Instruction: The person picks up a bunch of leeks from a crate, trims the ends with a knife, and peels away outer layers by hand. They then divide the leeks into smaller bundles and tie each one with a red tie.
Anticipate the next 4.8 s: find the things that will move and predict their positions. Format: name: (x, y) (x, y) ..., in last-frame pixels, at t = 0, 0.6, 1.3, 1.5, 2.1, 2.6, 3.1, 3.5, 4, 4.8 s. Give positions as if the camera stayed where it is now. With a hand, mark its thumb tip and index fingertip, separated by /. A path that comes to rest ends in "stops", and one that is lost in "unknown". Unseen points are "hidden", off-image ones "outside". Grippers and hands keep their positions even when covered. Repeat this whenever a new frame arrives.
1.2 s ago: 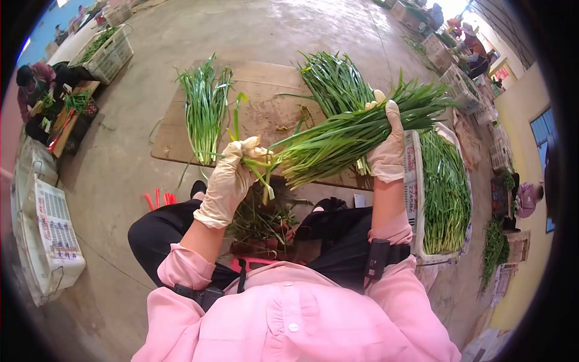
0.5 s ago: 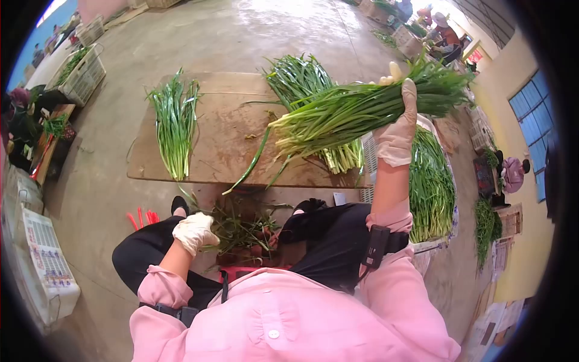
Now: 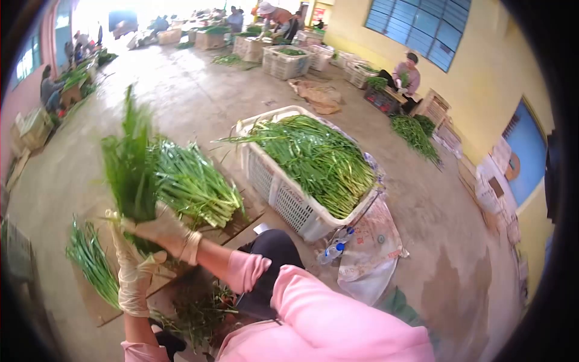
bunch of green leeks: (136, 190) (102, 215) (99, 227) (100, 226) (120, 260) (102, 299) (118, 335) (114, 353) (118, 356) (133, 342)
left hand: (163, 257)/(119, 222) (145, 246)/(117, 224) (130, 247)/(117, 229) (120, 236)/(107, 221) (79, 237)/(81, 241) (86, 291)/(84, 279) (82, 337)/(75, 324) (90, 361)/(84, 356) outside (96, 341)/(90, 338)
right hand: (127, 222)/(122, 203) (97, 232)/(97, 184) (84, 224)/(70, 205) (90, 233)/(75, 219) (93, 266)/(75, 237) (134, 232)/(119, 207) (147, 287)/(153, 293) (182, 286)/(195, 282) (162, 308)/(159, 307) (173, 300)/(174, 297)

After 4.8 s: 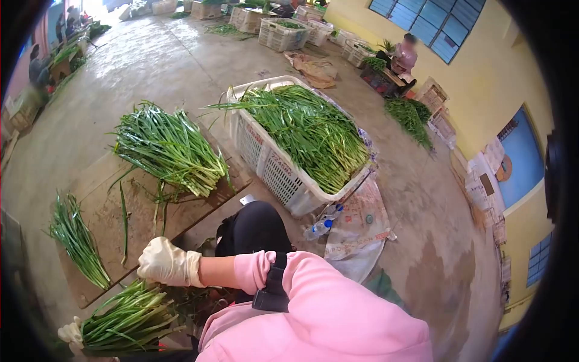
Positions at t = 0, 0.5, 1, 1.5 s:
bunch of green leeks: (116, 324) (90, 329) (93, 323) (91, 321)
left hand: (80, 326)/(75, 323) (61, 343)/(58, 338) (66, 337)/(65, 331) (64, 336)/(59, 326)
right hand: (153, 278)/(153, 275) (185, 256)/(183, 251) (129, 290)/(126, 287) (154, 232)/(148, 222)

